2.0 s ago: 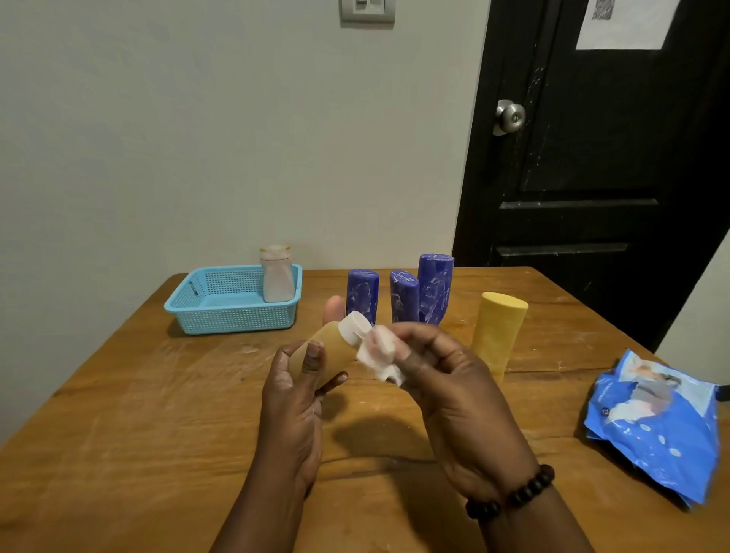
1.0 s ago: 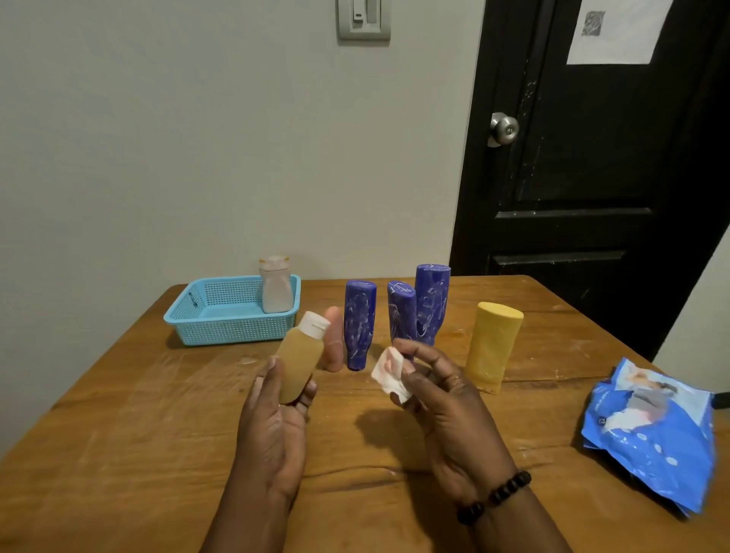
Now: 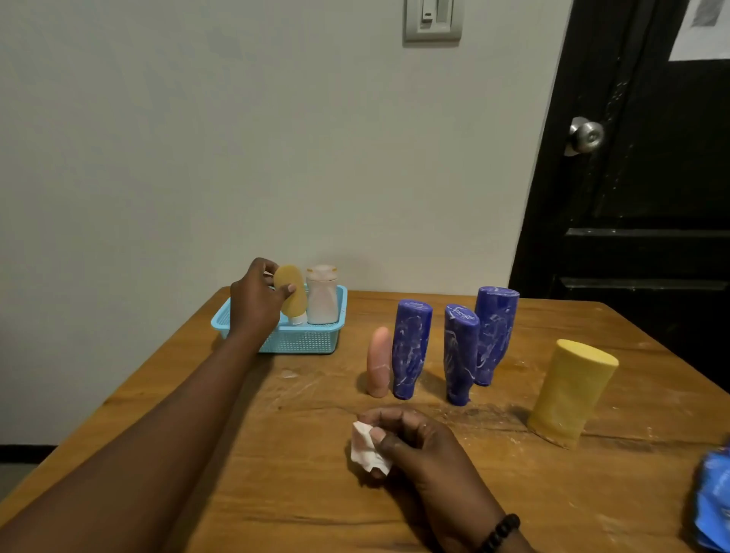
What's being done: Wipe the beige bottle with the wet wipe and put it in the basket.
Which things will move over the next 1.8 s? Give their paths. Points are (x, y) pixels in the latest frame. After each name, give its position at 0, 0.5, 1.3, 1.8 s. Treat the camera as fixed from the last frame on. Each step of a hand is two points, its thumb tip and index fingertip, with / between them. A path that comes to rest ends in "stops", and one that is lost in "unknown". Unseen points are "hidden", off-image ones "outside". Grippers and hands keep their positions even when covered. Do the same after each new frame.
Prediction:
white wet wipe: (367, 449) (371, 438) (388, 419) (432, 404)
left hand: (295, 286)/(276, 274) (294, 293)/(283, 280) (274, 267)/(262, 265) (387, 382)/(377, 324)
right hand: (368, 432)/(358, 419) (373, 428)/(361, 415) (389, 415)/(380, 394) (444, 401)/(434, 378)

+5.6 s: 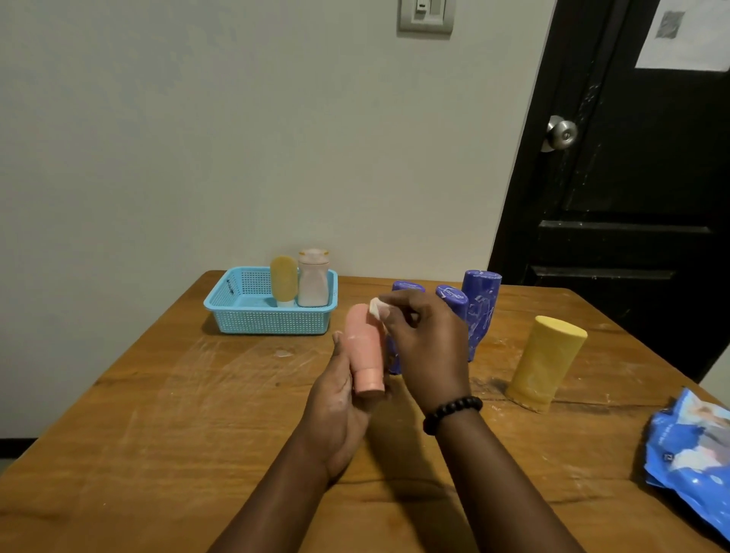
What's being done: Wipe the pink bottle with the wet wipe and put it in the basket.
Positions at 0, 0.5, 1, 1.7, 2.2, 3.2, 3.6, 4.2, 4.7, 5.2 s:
white wet wipe: (379, 309) (370, 310) (363, 324) (364, 316) (370, 361) (390, 370) (398, 355) (375, 323) (377, 334) (374, 367)
right hand: (387, 306)/(383, 297) (382, 309)/(377, 291) (373, 327)/(365, 309) (376, 323)/(371, 309) (383, 370)/(376, 347) (394, 365)/(387, 347) (407, 349)/(404, 330) (385, 326)/(377, 312) (386, 337)/(382, 320) (372, 387)/(365, 381)

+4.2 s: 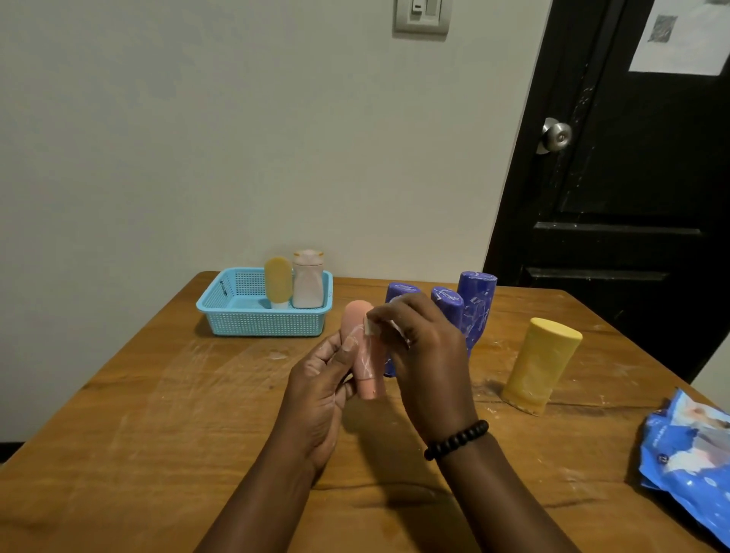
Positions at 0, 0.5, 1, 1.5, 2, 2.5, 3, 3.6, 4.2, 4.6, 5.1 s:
white wet wipe: (371, 326) (373, 337) (370, 371) (359, 371) (391, 359) (394, 354) (363, 365) (376, 317) (364, 367) (387, 361) (378, 380)
pink bottle: (364, 349) (368, 354) (366, 349) (361, 350) (371, 350) (374, 364) (366, 345) (379, 357) (349, 353) (339, 348) (334, 346)
left hand: (355, 341)/(365, 327) (362, 347)/(373, 332) (356, 346)/(357, 325) (349, 345)/(352, 331) (358, 342)/(364, 328) (371, 344)/(386, 341) (351, 341)/(377, 339) (366, 342)/(393, 336) (349, 344)/(367, 343) (340, 340)/(346, 325) (331, 337)/(339, 328)
right hand: (380, 329)/(373, 314) (381, 340)/(377, 322) (367, 391)/(360, 385) (360, 374)/(357, 373) (393, 360)/(391, 347) (403, 356)/(401, 341) (370, 379)/(362, 361) (387, 316)/(383, 305) (370, 369)/(366, 355) (390, 365)/(392, 358) (383, 374)/(382, 365)

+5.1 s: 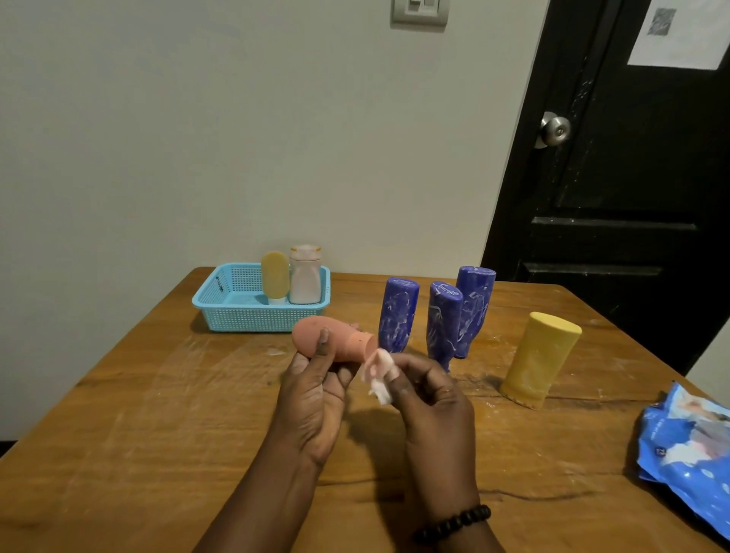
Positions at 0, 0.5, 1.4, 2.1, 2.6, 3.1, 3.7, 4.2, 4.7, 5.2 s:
white wet wipe: (378, 375) (384, 361) (375, 331) (388, 330) (378, 371) (377, 365) (367, 318) (373, 360) (337, 371) (295, 357)
pink bottle: (333, 341) (332, 339) (371, 354) (364, 354) (349, 332) (321, 350) (352, 336) (324, 331) (276, 301) (245, 264)
left hand: (330, 332)/(338, 323) (326, 331)/(330, 321) (389, 362)/(388, 330) (386, 360)/(374, 328) (352, 328)/(349, 308) (315, 321)/(337, 323) (337, 330)/(352, 319) (311, 325)/(319, 325) (273, 298)/(254, 286) (246, 261)/(234, 254)
right hand: (383, 369)/(381, 360) (391, 360)/(392, 344) (384, 339)/(374, 313) (399, 329)/(394, 312) (380, 366)/(375, 357) (381, 368)/(380, 360) (377, 321)/(375, 307) (378, 366)/(378, 353) (337, 360)/(339, 361) (298, 345)/(298, 345)

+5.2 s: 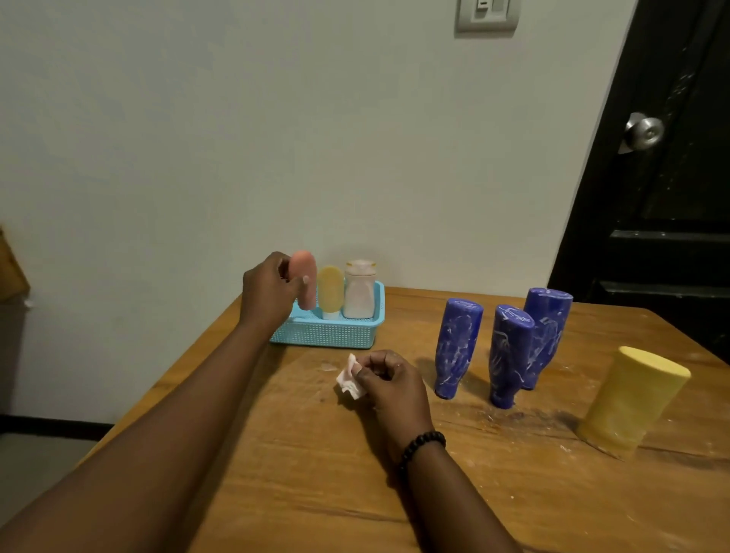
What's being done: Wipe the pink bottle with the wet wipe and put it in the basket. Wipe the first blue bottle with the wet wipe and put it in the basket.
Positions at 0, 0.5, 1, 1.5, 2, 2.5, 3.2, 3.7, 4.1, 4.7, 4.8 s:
white wet wipe: (349, 377) (351, 372) (352, 370) (354, 369) (418, 317) (534, 351) (460, 325) (431, 323) (420, 400) (415, 321) (418, 338)
blue bottle: (456, 348) (456, 348) (456, 348) (456, 348) (456, 348) (456, 348) (417, 371) (422, 367) (400, 352) (408, 353) (407, 353)
left hand: (304, 277)/(293, 269) (304, 287)/(292, 275) (299, 291)/(290, 281) (299, 294)/(286, 269) (386, 320)/(372, 297) (460, 361)/(455, 335) (415, 370)/(421, 358) (417, 363)/(424, 347) (396, 351)/(404, 343) (399, 351)/(413, 342) (397, 353)/(410, 338)
right hand: (352, 365)/(352, 365) (354, 364)/(355, 360) (356, 360)/(356, 356) (359, 359)/(359, 353) (425, 307)/(428, 302) (571, 344)/(540, 324) (469, 322)/(472, 306) (442, 329)/(433, 325) (421, 410)/(416, 399) (428, 321)/(421, 312) (430, 339)/(424, 329)

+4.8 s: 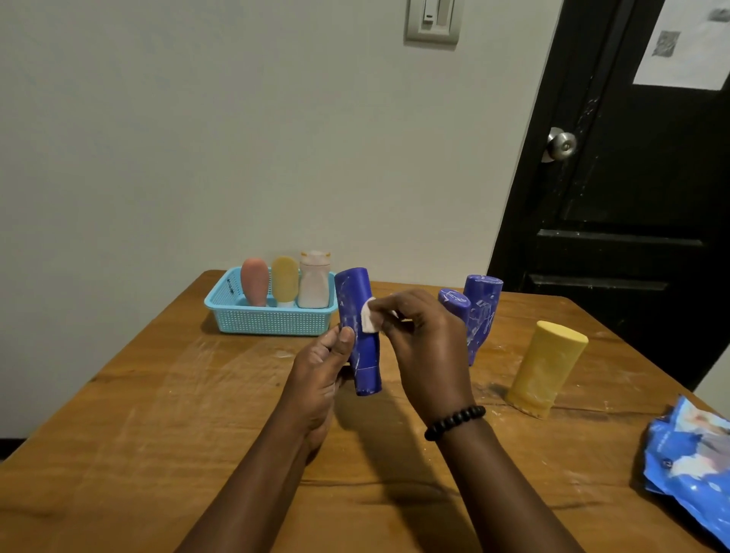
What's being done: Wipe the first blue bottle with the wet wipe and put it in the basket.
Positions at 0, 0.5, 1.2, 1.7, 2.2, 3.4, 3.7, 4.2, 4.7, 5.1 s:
white wet wipe: (370, 316) (381, 399) (370, 300) (357, 281) (362, 356) (367, 369) (366, 368) (360, 282) (355, 370) (349, 323)
blue bottle: (359, 331) (351, 323) (369, 334) (363, 338) (351, 336) (341, 331) (339, 331) (363, 342) (347, 334) (351, 338)
left hand: (351, 331)/(363, 319) (343, 325)/(354, 316) (353, 328)/(370, 316) (348, 331)/(369, 321) (333, 323)/(356, 318) (318, 322)/(343, 316) (324, 319)/(341, 312) (351, 332)/(369, 321) (333, 324)/(351, 315) (334, 325)/(358, 316)
right hand: (380, 317)/(374, 307) (389, 393)/(382, 385) (383, 296)/(380, 288) (370, 277)/(364, 272) (371, 361)/(364, 350) (376, 373)/(372, 362) (378, 370)/(372, 357) (374, 288)/(370, 276) (371, 372)/(362, 358) (358, 334)/(353, 317)

